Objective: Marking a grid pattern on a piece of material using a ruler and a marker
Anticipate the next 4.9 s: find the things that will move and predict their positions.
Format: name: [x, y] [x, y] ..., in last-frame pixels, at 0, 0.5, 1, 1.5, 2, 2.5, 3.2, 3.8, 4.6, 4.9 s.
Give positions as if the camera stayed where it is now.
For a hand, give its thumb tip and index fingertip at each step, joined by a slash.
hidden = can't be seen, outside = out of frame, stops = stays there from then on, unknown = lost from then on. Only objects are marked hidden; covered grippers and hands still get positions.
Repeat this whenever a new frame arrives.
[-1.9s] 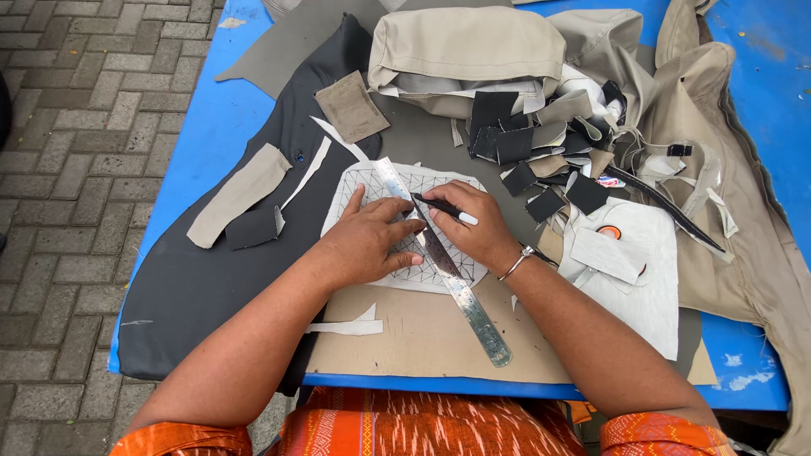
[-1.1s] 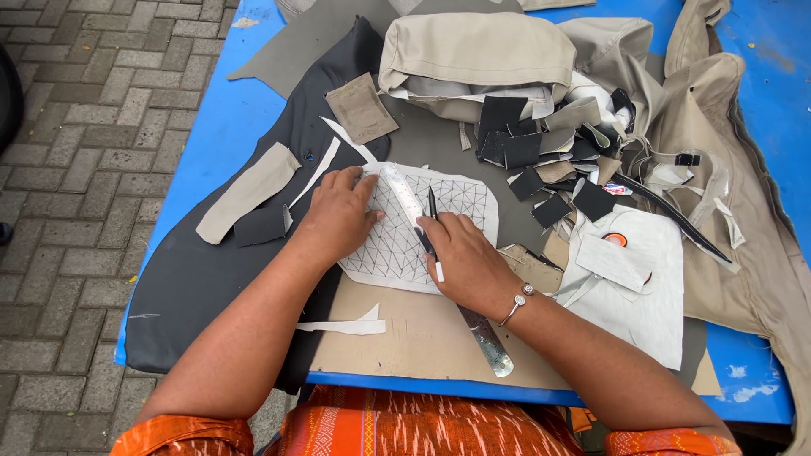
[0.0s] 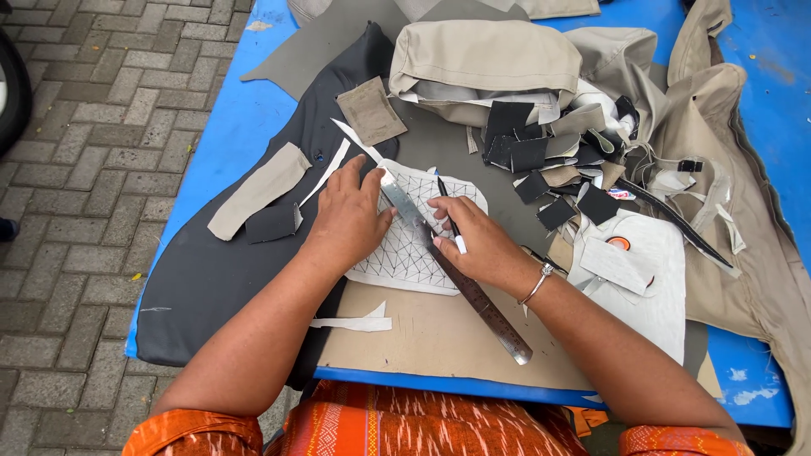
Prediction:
steel ruler: [449, 263] [466, 260] [466, 260] [482, 257] [475, 256] [446, 257] stops
black marker with white end: [451, 215] [482, 207] [485, 196] [505, 189] [495, 198] [480, 208] [468, 212] [466, 216] [467, 217] [473, 222]
white material piece with grid pattern: [412, 229] [427, 231] [424, 228] [438, 230] [441, 231] [447, 229] stops
left hand: [389, 213]/[379, 173] [391, 218]/[397, 186] [385, 209]/[396, 176] [456, 262]/[457, 230] [458, 262]/[456, 234] [432, 246]/[422, 210] stops
right hand: [441, 240]/[431, 204] [477, 215]/[476, 177] [476, 209]/[473, 170] [493, 180]/[479, 158] [488, 187]/[476, 176] [463, 206]/[461, 196] [454, 211]/[451, 202] [450, 212]/[449, 204] [451, 213]/[450, 206] [458, 219]/[456, 213]

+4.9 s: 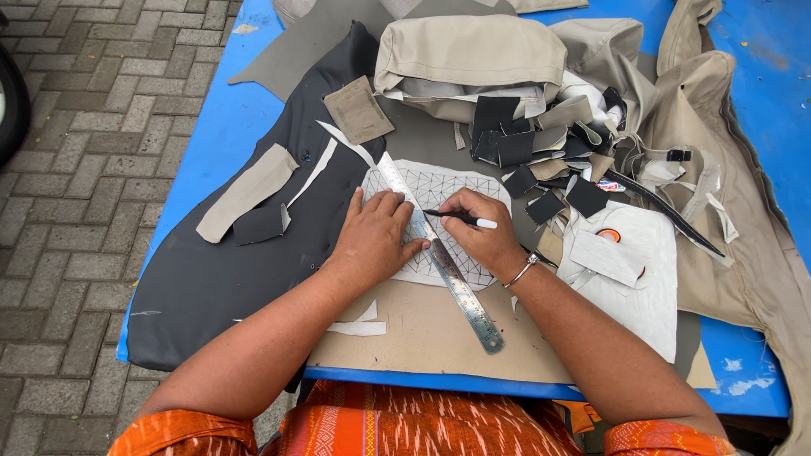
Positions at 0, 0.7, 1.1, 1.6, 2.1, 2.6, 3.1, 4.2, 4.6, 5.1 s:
steel ruler: [438, 253] [443, 252] [446, 250] [448, 250] [448, 249] [450, 250] [445, 257] [394, 250] [388, 250] [444, 171]
black marker with white end: [460, 218] [470, 208] [467, 209] [464, 211] [486, 212] [489, 211] [492, 211] [488, 198] [497, 203] [583, 189]
left hand: [425, 242]/[411, 208] [431, 240]/[418, 205] [433, 239]/[420, 204] [437, 238]/[421, 204] [436, 238]/[422, 204] [438, 238]/[427, 203] [436, 244]/[428, 207] [425, 247]/[421, 219] [411, 242]/[416, 199] [458, 189]/[480, 133]
right hand: [445, 215]/[443, 209] [454, 206]/[451, 201] [451, 207]/[449, 201] [450, 207]/[448, 203] [470, 210]/[467, 206] [473, 211]/[470, 207] [475, 210]/[470, 206] [468, 191]/[466, 177] [478, 189]/[476, 174] [554, 186]/[565, 158]

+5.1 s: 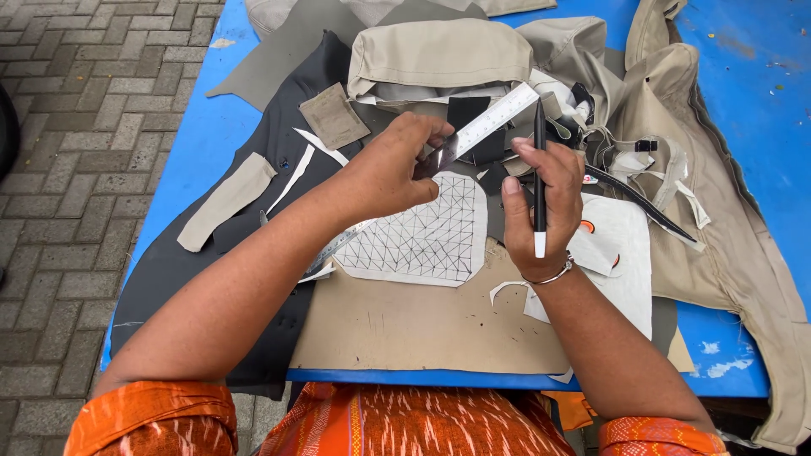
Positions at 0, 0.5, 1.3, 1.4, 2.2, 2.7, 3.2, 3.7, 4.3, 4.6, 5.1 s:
steel ruler: [416, 171] [399, 222] [393, 222] [395, 223] stops
black marker with white end: [540, 180] [493, 193] [456, 206] [452, 208] [442, 212] [437, 220] [458, 214] [449, 219] [458, 219] stops
left hand: [428, 187]/[446, 132] [394, 238]/[428, 214] [411, 273]/[409, 243] [412, 270]/[412, 241] stops
right hand: [513, 178]/[521, 151] [477, 185]/[467, 164] [434, 206]/[429, 200] [430, 209]/[425, 203] [423, 213]/[418, 209] [418, 218]/[415, 216] [436, 215]/[430, 216] [431, 222]/[425, 221] [440, 223]/[437, 229] [441, 224]/[438, 230] [440, 230]/[441, 238]

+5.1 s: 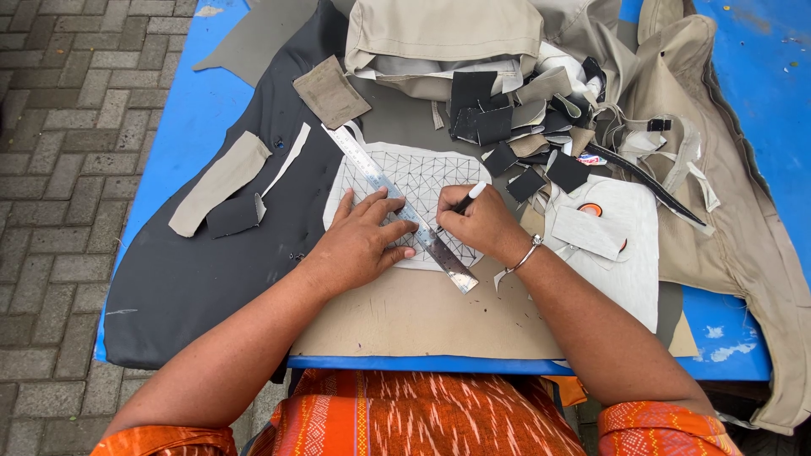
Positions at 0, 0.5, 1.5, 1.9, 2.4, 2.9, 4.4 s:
steel ruler: [402, 208] [402, 210] [405, 212] [406, 210] [406, 211] [412, 207] [421, 197]
black marker with white end: [461, 205] [452, 180] [423, 173] [420, 176] [438, 169] [424, 168] [436, 166]
left hand: [415, 251]/[412, 228] [405, 235]/[407, 211] [396, 225]/[393, 199] [396, 224]/[394, 198] [397, 222]/[394, 198] [401, 221]/[398, 193] [413, 217]/[406, 187]
right hand: [443, 214]/[444, 222] [432, 184]/[427, 175] [408, 175]/[403, 166] [406, 177]/[401, 170] [423, 167]/[420, 161] [408, 170]/[405, 159] [419, 168]/[418, 159]

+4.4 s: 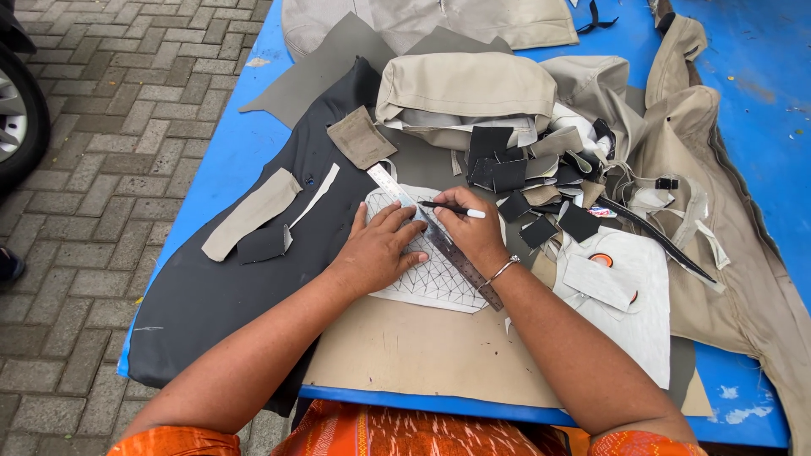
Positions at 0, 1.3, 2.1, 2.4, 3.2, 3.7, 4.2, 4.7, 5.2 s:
steel ruler: [437, 237] [443, 233] [445, 232] [447, 232] [450, 230] [456, 231] stops
black marker with white end: [452, 209] [468, 207] [485, 204] [484, 202] [488, 205] [493, 209] [487, 212] [488, 210] [509, 208]
left hand: [429, 255]/[423, 226] [434, 251]/[430, 222] [434, 248]/[431, 220] [440, 248]/[434, 220] [441, 245]/[437, 218] [446, 243]/[444, 216] stops
right hand: [437, 210]/[436, 201] [453, 206]/[450, 200] [469, 205]/[466, 204] [468, 206]/[463, 202] [473, 205]/[469, 205] [479, 210]/[474, 205] [473, 210]/[470, 205] [473, 210]/[470, 205] [494, 210]/[488, 207]

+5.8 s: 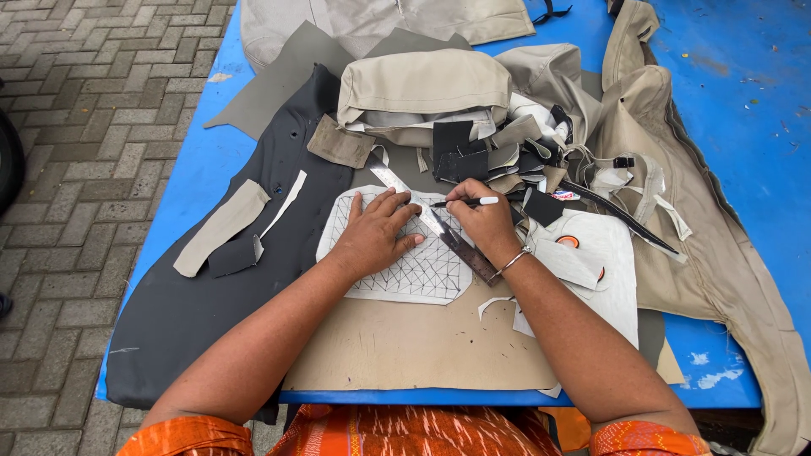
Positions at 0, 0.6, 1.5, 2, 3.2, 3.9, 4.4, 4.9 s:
steel ruler: [432, 222] [434, 222] [431, 238] [421, 234] [459, 172] [430, 203] [400, 249] [378, 274]
black marker with white end: [464, 203] [481, 197] [474, 202] [447, 227] [490, 187] [460, 211] [421, 233] [416, 188]
white material piece with grid pattern: [397, 243] [397, 243] [397, 243] [395, 246] [334, 250] [361, 250] [367, 257] [376, 257]
left hand: [423, 236]/[420, 209] [424, 236]/[419, 210] [421, 263]/[416, 235] [351, 243]/[325, 205] [374, 200]/[385, 172] [342, 202]/[340, 192] [368, 198]/[362, 166] [387, 245]/[378, 203]
right hand: [451, 202]/[447, 197] [468, 200]/[462, 197] [452, 190]/[447, 189] [438, 251]/[433, 218] [471, 191]/[474, 167] [445, 217]/[444, 184] [412, 254]/[403, 217] [404, 182]/[398, 178]

